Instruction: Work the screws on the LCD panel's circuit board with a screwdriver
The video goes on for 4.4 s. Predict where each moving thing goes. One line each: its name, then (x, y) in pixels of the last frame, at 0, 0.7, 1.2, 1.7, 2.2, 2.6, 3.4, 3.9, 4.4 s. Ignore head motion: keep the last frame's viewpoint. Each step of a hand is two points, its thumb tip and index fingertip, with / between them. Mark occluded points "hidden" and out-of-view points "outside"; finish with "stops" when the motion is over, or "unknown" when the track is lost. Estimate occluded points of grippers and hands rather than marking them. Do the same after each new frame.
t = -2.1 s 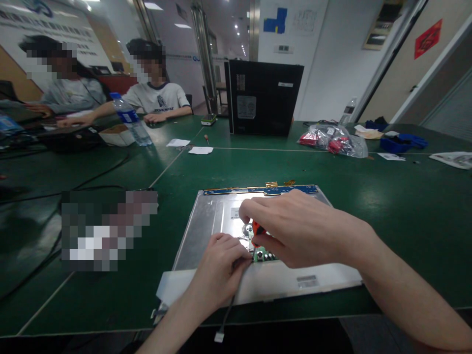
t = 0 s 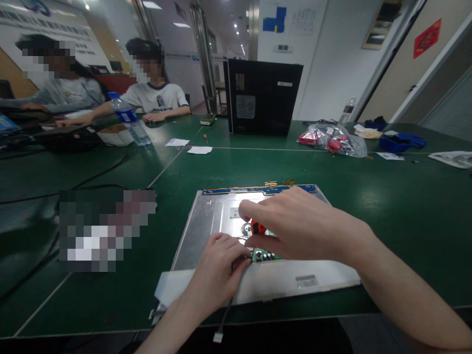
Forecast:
right hand: (252, 237)/(255, 229) (258, 242)/(256, 231) (260, 238)/(255, 231) (260, 240)/(254, 233) (260, 243)/(254, 233) (260, 239)/(258, 233) (249, 231)/(253, 227) (251, 231)/(253, 223) (252, 240)/(252, 229)

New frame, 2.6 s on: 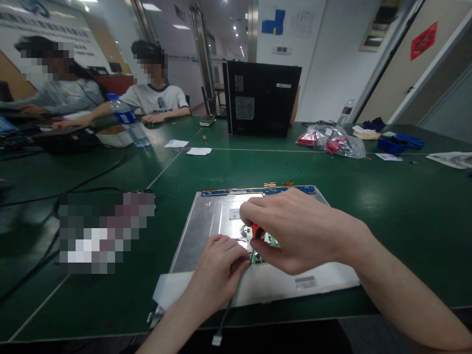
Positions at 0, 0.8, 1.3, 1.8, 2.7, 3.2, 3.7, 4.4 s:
right hand: (259, 240)/(257, 235) (248, 232)/(252, 229) (250, 232)/(252, 225) (251, 242)/(251, 231) (251, 243)/(248, 230) (243, 239)/(254, 227) (247, 241)/(247, 232) (245, 234)/(252, 232)

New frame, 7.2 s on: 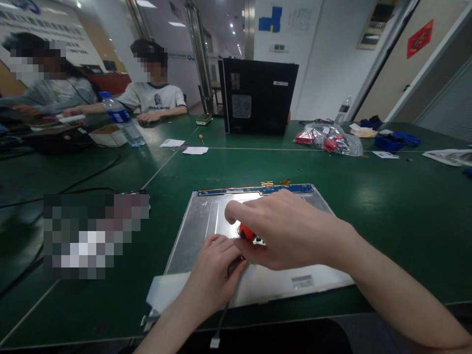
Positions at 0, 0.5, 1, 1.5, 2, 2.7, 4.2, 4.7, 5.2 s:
orange and black screwdriver: (247, 234) (250, 229) (251, 227) (253, 225) (252, 222) (253, 225) (251, 222) stops
right hand: (242, 241)/(240, 232) (240, 235)/(242, 227) (240, 234)/(245, 225) (242, 230)/(243, 222) (238, 226)/(243, 218) (238, 236)/(245, 223) (234, 230)/(249, 221) (236, 224)/(255, 221) (235, 219)/(252, 222)

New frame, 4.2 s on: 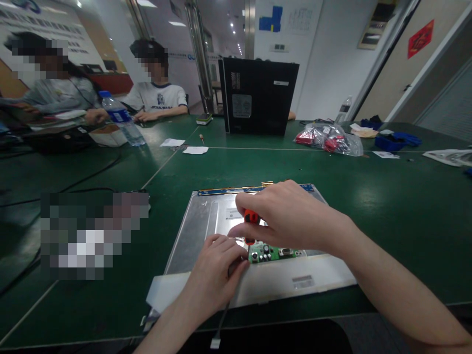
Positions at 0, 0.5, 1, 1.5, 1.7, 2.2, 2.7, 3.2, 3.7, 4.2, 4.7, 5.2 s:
right hand: (234, 230)/(250, 220) (236, 223)/(255, 221) (235, 218)/(252, 222) (242, 224)/(247, 224) (233, 235)/(242, 218) (236, 236)/(239, 217) (243, 230)/(239, 216) (244, 228)/(240, 216) (246, 224)/(241, 216) (242, 231)/(238, 219) (239, 239)/(237, 222) (234, 231)/(244, 219)

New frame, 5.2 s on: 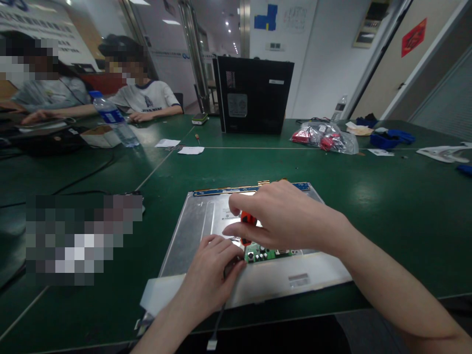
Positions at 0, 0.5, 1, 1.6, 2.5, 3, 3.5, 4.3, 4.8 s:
right hand: (228, 232)/(239, 220) (228, 232)/(238, 217) (233, 230)/(238, 220) (233, 231)/(236, 219) (230, 231)/(240, 223) (233, 231)/(234, 217) (230, 238)/(236, 221) (239, 239)/(233, 224) (240, 233)/(238, 226)

